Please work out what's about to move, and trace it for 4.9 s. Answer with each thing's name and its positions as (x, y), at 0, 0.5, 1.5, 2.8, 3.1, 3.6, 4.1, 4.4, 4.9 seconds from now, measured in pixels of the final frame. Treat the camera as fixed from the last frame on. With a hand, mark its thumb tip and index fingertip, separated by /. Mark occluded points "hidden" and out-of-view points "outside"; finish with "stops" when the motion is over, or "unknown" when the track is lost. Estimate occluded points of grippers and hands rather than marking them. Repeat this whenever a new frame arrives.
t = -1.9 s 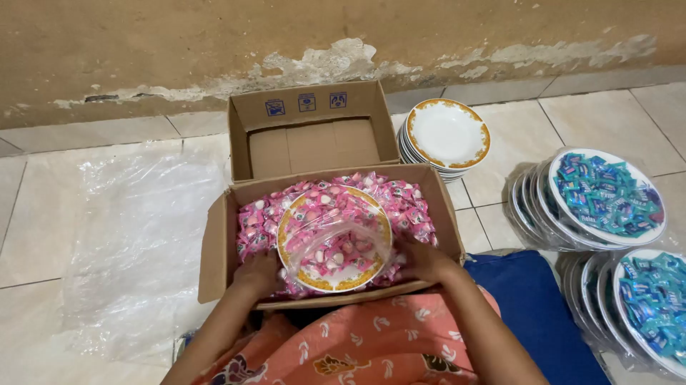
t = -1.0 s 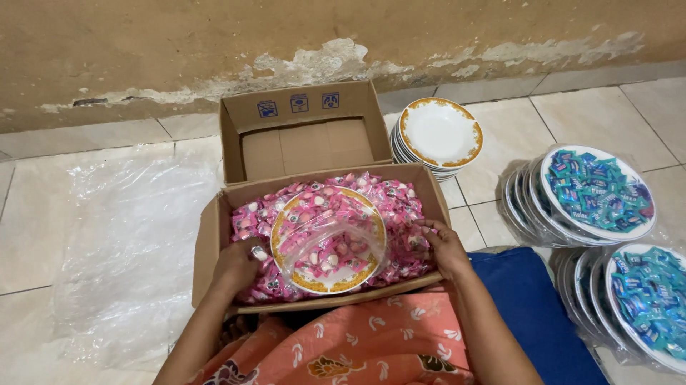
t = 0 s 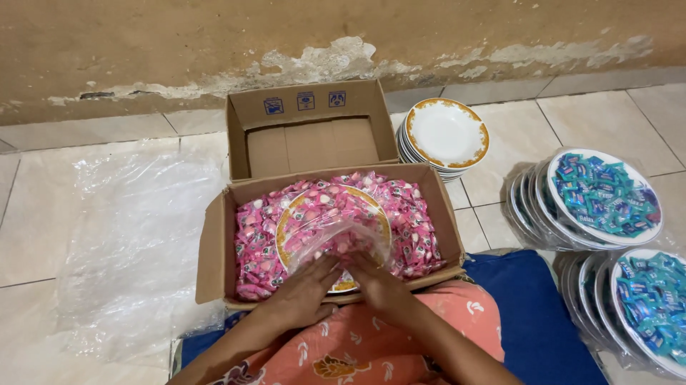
left hand: (336, 310)/(345, 264) (298, 256)/(304, 242) (264, 272)/(263, 250) (349, 287)/(335, 242) (349, 304)/(337, 244) (337, 297)/(324, 253) (347, 305)/(339, 256) (334, 283)/(340, 270) (270, 280)/(273, 251)
right hand: (356, 281)/(340, 261) (380, 256)/(371, 242) (402, 280)/(400, 257) (351, 273)/(340, 257) (325, 290)/(321, 254) (336, 279)/(323, 253) (352, 276)/(342, 250) (375, 267)/(362, 253) (406, 261)/(402, 242)

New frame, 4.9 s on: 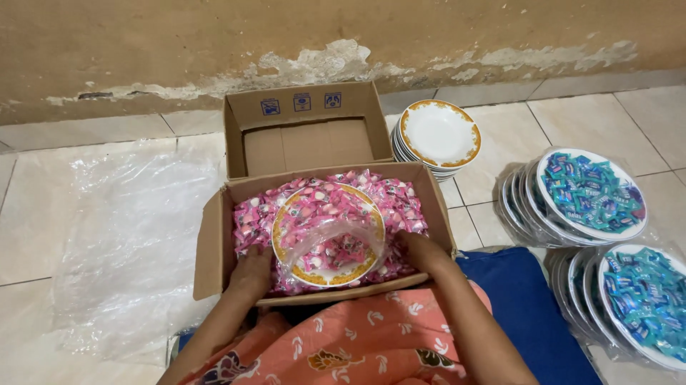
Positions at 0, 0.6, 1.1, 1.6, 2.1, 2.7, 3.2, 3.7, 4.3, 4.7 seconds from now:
left hand: (268, 278)/(271, 250) (261, 262)/(259, 241) (313, 275)/(322, 260) (324, 281)/(329, 247) (324, 298)/(336, 269) (317, 280)/(321, 267) (269, 275)/(273, 258) (260, 262)/(260, 243) (310, 282)/(317, 272) (337, 275)/(334, 247)
right hand: (402, 258)/(397, 239) (417, 232)/(416, 215) (399, 263)/(393, 242) (404, 242)/(408, 225) (342, 283)/(331, 252) (348, 277)/(336, 256) (399, 261)/(395, 244) (407, 242)/(407, 237) (398, 255)/(396, 247) (354, 262)/(341, 249)

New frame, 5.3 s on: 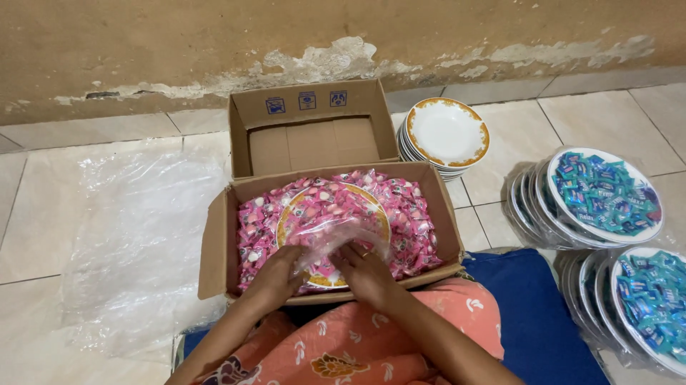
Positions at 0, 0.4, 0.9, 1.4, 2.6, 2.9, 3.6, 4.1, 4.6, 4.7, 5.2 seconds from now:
left hand: (304, 279)/(309, 251) (298, 281)/(301, 262) (270, 289)/(271, 275) (265, 277)/(264, 281) (265, 278)/(270, 266) (334, 304)/(338, 291) (293, 280)/(298, 255) (288, 289)/(296, 275) (270, 273)/(274, 272) (271, 278)/(278, 262) (288, 292)/(288, 274)
right hand: (342, 270)/(330, 259) (389, 248)/(378, 232) (396, 263)/(396, 253) (419, 249)/(413, 238) (412, 247)/(412, 235) (368, 279)/(367, 267) (330, 293)/(332, 256) (390, 257)/(384, 246) (401, 262)/(405, 255) (399, 269)/(393, 250) (387, 289)/(403, 292)

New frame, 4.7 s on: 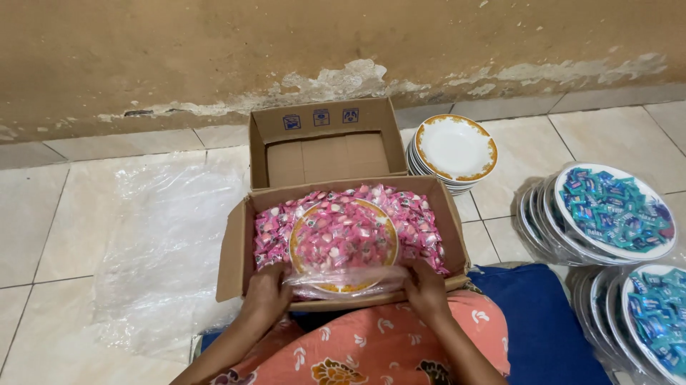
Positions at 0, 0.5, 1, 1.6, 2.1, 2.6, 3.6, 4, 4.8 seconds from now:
gold-rimmed plate of pink candies in a clear bag: (343, 246) (344, 249) (344, 248) (345, 248) (348, 248) (347, 249) (356, 255) (359, 244) (364, 230)
left hand: (284, 285)/(291, 269) (300, 298)/(300, 281) (307, 319)/(308, 306) (310, 330)/(305, 321) (282, 333)/(286, 331) unknown
right hand: (407, 279)/(401, 261) (394, 298)/(410, 301) (412, 317)/(408, 306) (424, 322)/(419, 308) (449, 334)/(448, 335) (469, 345)/(474, 354) (473, 359)/(479, 364) (438, 313)/(428, 312) (426, 232)/(414, 222)

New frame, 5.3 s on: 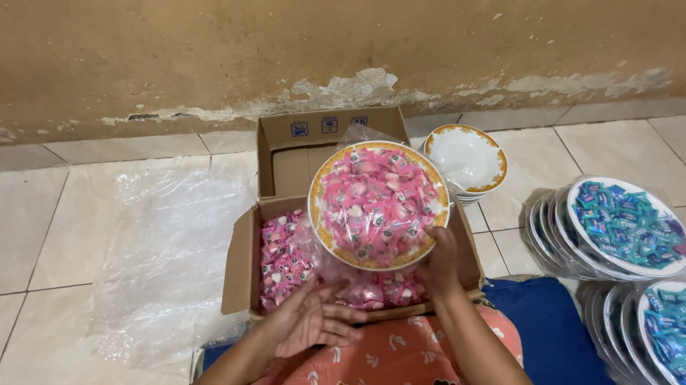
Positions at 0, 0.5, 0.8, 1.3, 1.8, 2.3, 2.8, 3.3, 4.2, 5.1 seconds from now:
gold-rimmed plate of pink candies in a clear bag: (378, 205) (345, 262) (345, 279) (385, 273) (555, 255) (521, 254) (506, 252) (505, 249) (569, 229) (560, 328)
cardboard box of pink candies: (352, 260) (352, 260) (352, 260) (352, 260) (349, 258) (347, 259) (346, 257) (345, 257) (347, 255) (392, 274)
empty white plate with gold rim: (465, 159) (465, 159) (465, 159) (465, 159) (465, 159) (465, 159) (465, 159) (465, 159) (465, 159) (552, 212)
left hand: (309, 273)/(353, 287) (259, 253)/(310, 243) (262, 266)/(297, 255) (275, 258)/(286, 235) (260, 282)/(256, 250) (257, 284)/(249, 247) (253, 274)/(245, 247) (259, 286)/(248, 255) (251, 262)/(239, 245) (312, 278)/(321, 255)
right hand: (427, 232)/(423, 231) (407, 278)/(398, 257) (408, 282)/(393, 270) (419, 306)/(407, 293) (556, 307)/(572, 282) (522, 287)/(524, 269) (500, 283)/(502, 273) (497, 282)/(501, 272) (467, 221)/(462, 215) (556, 247)/(575, 258)

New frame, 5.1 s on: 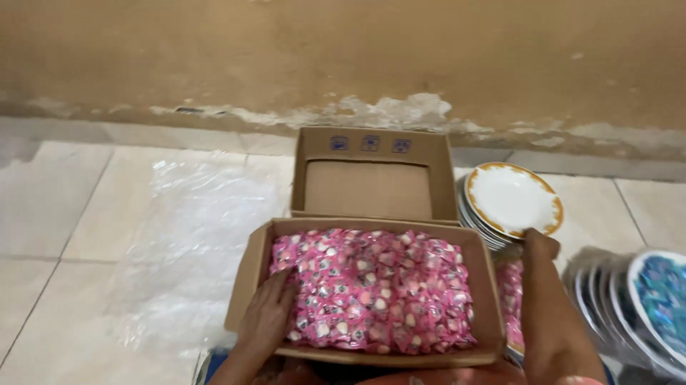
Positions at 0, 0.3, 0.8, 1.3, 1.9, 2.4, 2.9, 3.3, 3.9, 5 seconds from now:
cardboard box of pink candies: (372, 289) (409, 303) (387, 299) stops
empty white plate with gold rim: (513, 200) (589, 245) (586, 247) (554, 253) (510, 261) (429, 297) (330, 341) (320, 366) (313, 338) (320, 303)
clear plastic bag: hidden hidden (247, 237) (232, 247) (231, 263) (299, 202) (263, 221) (275, 237) (279, 240) (298, 235)
left hand: (292, 307)/(298, 282) (307, 242)/(308, 224) (228, 275)/(216, 270) (208, 293)/(193, 277) (185, 237)/(183, 237) (248, 246)/(249, 260) (251, 274)/(243, 277) (243, 272)/(235, 285) (261, 293)/(258, 279) (277, 321)/(289, 309)
right hand: (523, 233)/(541, 240) (599, 273)/(623, 274) (597, 296)/(615, 283) (588, 300)/(601, 264) (556, 304)/(551, 277) unknown

